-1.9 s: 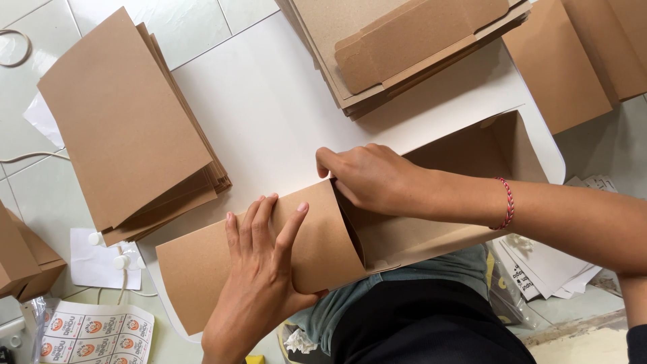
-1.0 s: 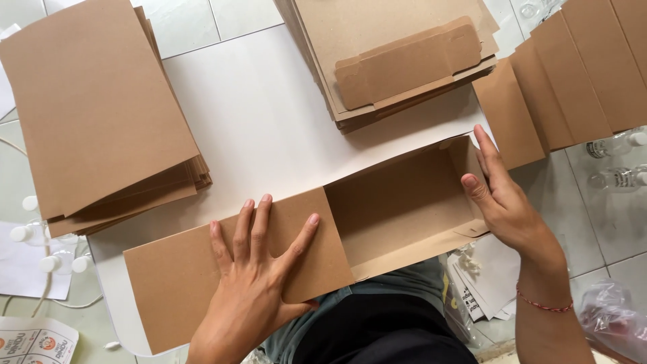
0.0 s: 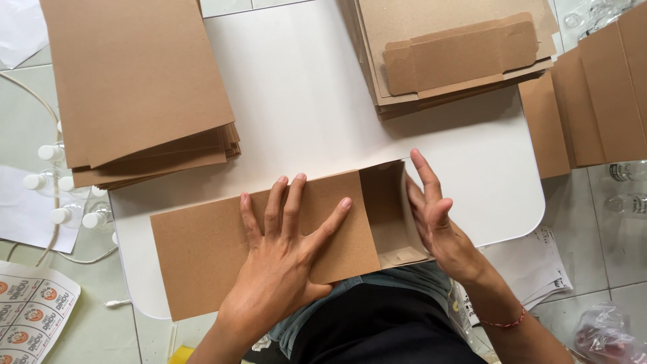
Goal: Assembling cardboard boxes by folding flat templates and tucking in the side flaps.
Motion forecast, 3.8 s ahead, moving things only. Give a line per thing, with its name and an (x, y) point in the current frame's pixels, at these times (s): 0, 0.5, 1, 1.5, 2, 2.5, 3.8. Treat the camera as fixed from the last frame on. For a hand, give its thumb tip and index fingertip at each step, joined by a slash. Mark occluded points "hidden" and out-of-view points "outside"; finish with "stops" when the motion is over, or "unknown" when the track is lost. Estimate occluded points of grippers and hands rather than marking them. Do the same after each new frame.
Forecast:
brown cardboard box sleeve: (265, 244) (266, 245) (267, 245) (281, 242) (311, 237) (338, 230) (337, 225)
left hand: (338, 291)/(348, 202) (338, 290)/(347, 200) (345, 293)/(345, 198) (182, 259)/(131, 221) (233, 312)/(171, 292) (250, 308)/(254, 279) (233, 259)/(204, 218)
right hand: (449, 201)/(413, 150) (405, 208)/(371, 159) (401, 214)/(374, 166) (410, 209)/(389, 162) (440, 243)/(449, 206) (438, 231)/(429, 205) (462, 184)/(453, 146)

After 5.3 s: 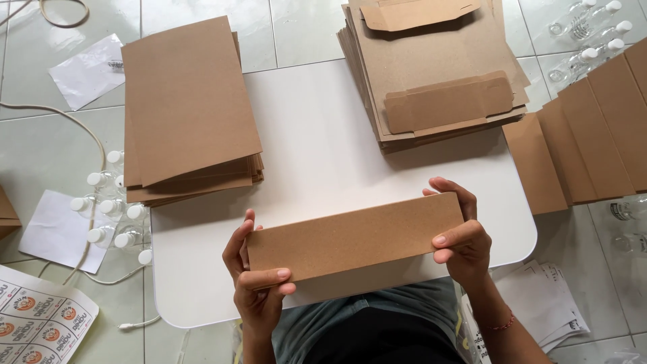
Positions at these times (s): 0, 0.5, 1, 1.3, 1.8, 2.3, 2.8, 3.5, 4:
brown cardboard box sleeve: (356, 239) (359, 238) (362, 240) (360, 240) (361, 241) (362, 247) (370, 253) (382, 253) (378, 251)
left hand: (288, 284)/(286, 281) (296, 282)/(285, 283) (289, 287)/(292, 287) (289, 284)/(291, 287) (261, 263)/(262, 240) (264, 256)/(271, 233) (261, 256)/(271, 235) (270, 266)/(273, 219) (311, 290)/(275, 218)
right hand: (443, 256)/(440, 243) (349, 274)/(341, 271) (349, 278)/(344, 272) (419, 264)/(420, 261) (467, 220)/(463, 188) (346, 224)/(362, 224) (410, 213)/(419, 213) (463, 289)/(481, 209) (428, 272)/(487, 211)

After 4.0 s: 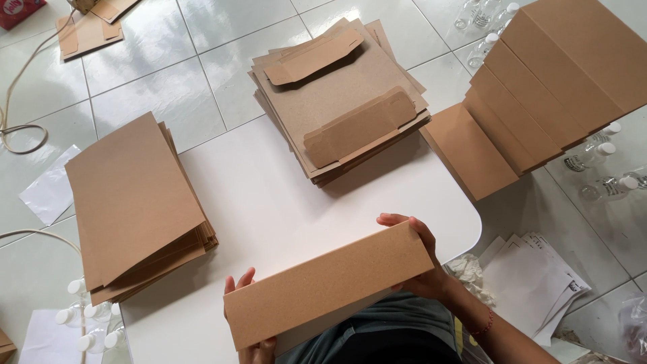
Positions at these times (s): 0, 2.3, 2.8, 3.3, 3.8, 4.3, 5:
brown cardboard box sleeve: (329, 284) (480, 140) stops
brown cardboard tray template: (339, 96) (339, 96) (339, 96) (337, 100) (325, 102) (329, 103) (289, 220)
right hand: (385, 289)/(415, 217) (421, 151)/(428, 121) (325, 188)/(302, 147) (323, 189)/(310, 151) (307, 197)/(293, 163) (327, 159)/(299, 136) (292, 299)/(274, 272)

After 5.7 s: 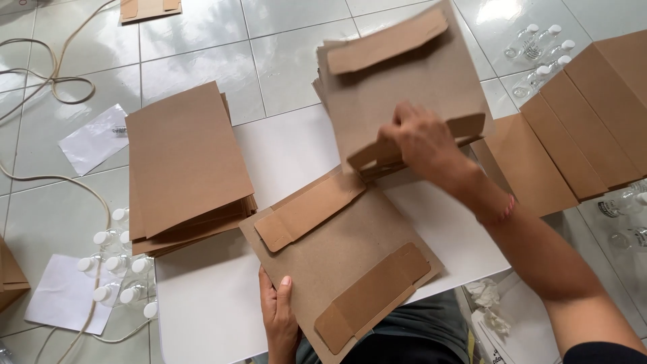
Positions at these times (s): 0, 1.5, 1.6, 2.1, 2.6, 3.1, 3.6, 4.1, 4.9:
brown cardboard tray template: (342, 258) (330, 268) (329, 267) (332, 275) (333, 276) (337, 279) (337, 283) (337, 297) (330, 289)
brown cardboard tray template: (406, 89) (391, 109) stops
left hand: (284, 277)/(276, 250) (293, 286)/(257, 254) (313, 279)/(267, 245) (269, 301)/(246, 252) (243, 302)/(233, 260) (261, 292)/(265, 260) (263, 344)/(289, 326) outside outside
right hand: (393, 132)/(386, 138) (372, 264)/(373, 217) (354, 261)/(353, 213) (401, 230)/(385, 186) (408, 214)/(402, 213) (388, 226)/(370, 222) (429, 291)/(403, 285) (443, 326)/(443, 317) (414, 297)/(421, 296)

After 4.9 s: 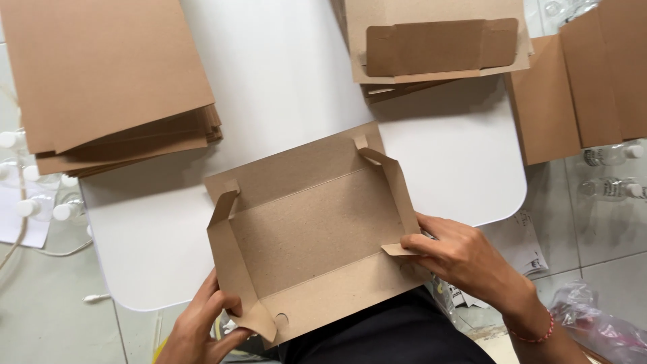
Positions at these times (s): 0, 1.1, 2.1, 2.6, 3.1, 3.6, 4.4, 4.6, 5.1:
brown cardboard tray template: (311, 233) (314, 225) (313, 214) (311, 215) (310, 216) (308, 218) (322, 238) (320, 228) (318, 226)
left hand: (249, 326)/(233, 318) (259, 333)/(231, 273) (222, 192)/(220, 193) (218, 193)/(219, 193) (219, 193)/(220, 191) (220, 192)/(216, 191) (217, 209)/(198, 196) (277, 266)/(281, 251) (390, 218)/(378, 172)
right hand: (406, 249)/(414, 249) (414, 285)/(408, 204) (228, 185)/(253, 183) (228, 182)/(245, 181) (233, 173)/(244, 177) (229, 173)/(251, 184) (246, 185)/(248, 194) (286, 146)/(278, 132) (379, 145)/(377, 150)

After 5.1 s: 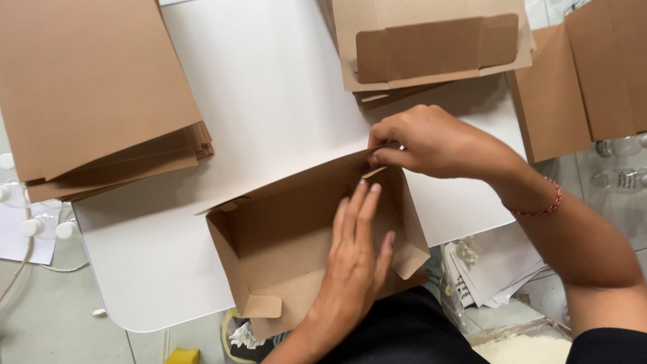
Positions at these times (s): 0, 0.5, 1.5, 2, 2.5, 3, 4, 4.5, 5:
brown cardboard tray template: (315, 246) (311, 239) (314, 229) (306, 232) (288, 249) (295, 253) (286, 270) (337, 243) (340, 226)
left hand: (390, 234)/(376, 187) (383, 217)/(375, 173) (392, 209)/(378, 165) (396, 218)/(380, 176) (372, 195)/(375, 201) (373, 228)/(371, 203) (202, 320)/(156, 307) (254, 221)/(260, 212) (257, 207)/(255, 204)
right hand: (376, 155)/(375, 160) (371, 157)/(382, 166) (374, 150)/(386, 163) (379, 166)/(391, 173) (371, 196)/(373, 192) (387, 196)/(384, 193) (329, 169)/(315, 162) (331, 186)/(320, 166) (260, 197)/(281, 194)

